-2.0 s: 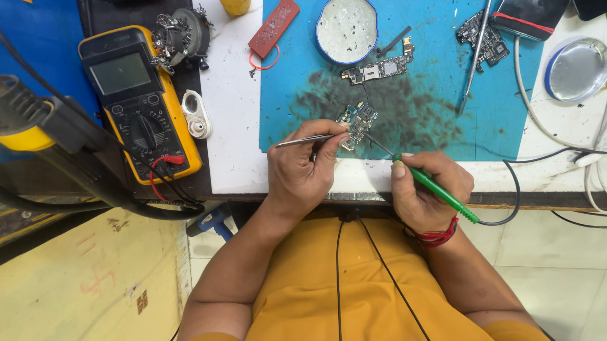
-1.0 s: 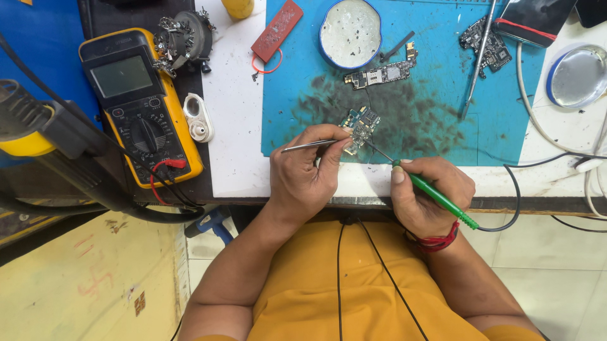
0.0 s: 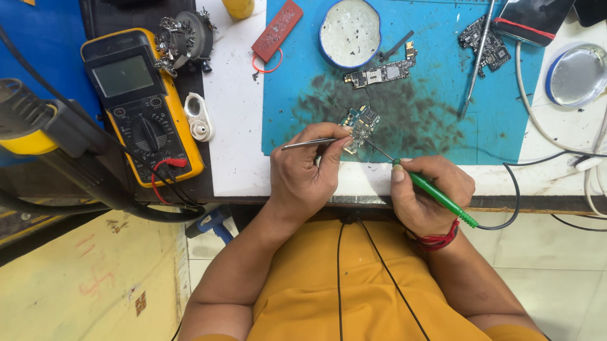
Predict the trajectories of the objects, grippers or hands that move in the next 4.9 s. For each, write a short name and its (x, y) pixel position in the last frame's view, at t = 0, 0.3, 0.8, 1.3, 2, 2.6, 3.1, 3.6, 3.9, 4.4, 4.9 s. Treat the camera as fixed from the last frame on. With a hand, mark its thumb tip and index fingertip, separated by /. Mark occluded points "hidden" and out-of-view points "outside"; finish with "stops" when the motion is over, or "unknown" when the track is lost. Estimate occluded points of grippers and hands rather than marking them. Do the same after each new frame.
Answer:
green soldering iron: (422, 184) (422, 184) (422, 185) (427, 178) (429, 183) (434, 192) (432, 194) (437, 189) (435, 183) (433, 182) (428, 184)
metal tweezers: (317, 142) (317, 143) (317, 143) (307, 141) (289, 133) (295, 66) (299, 70) (284, 74) (289, 133) (303, 145) (312, 147)
left hand: (347, 138)/(341, 132) (347, 138)/(342, 132) (346, 139)/(341, 133) (343, 138)/(337, 128) (327, 129)/(323, 115) (329, 59)/(324, 52) (333, 62)/(330, 59) (325, 66)/(323, 61) (328, 129)/(323, 124) (336, 143)/(333, 139) (343, 146)/(338, 143)
right hand: (399, 166)/(407, 164) (399, 166)/(407, 164) (400, 166)/(407, 166) (409, 163)/(418, 157) (409, 169)/(418, 161) (413, 178)/(422, 169) (412, 178)/(420, 171) (416, 174)/(427, 167) (417, 171)/(426, 163) (417, 168)/(426, 161) (407, 170)/(418, 166)

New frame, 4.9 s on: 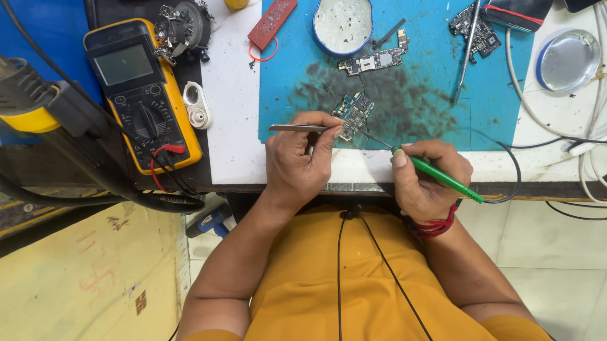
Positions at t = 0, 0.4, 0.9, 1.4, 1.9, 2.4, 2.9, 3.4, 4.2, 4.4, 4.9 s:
right hand: (401, 151)/(411, 147) (404, 149)/(413, 145) (400, 148)/(408, 143) (395, 148)/(405, 144) (396, 149)/(405, 145) (395, 149)/(405, 147) stops

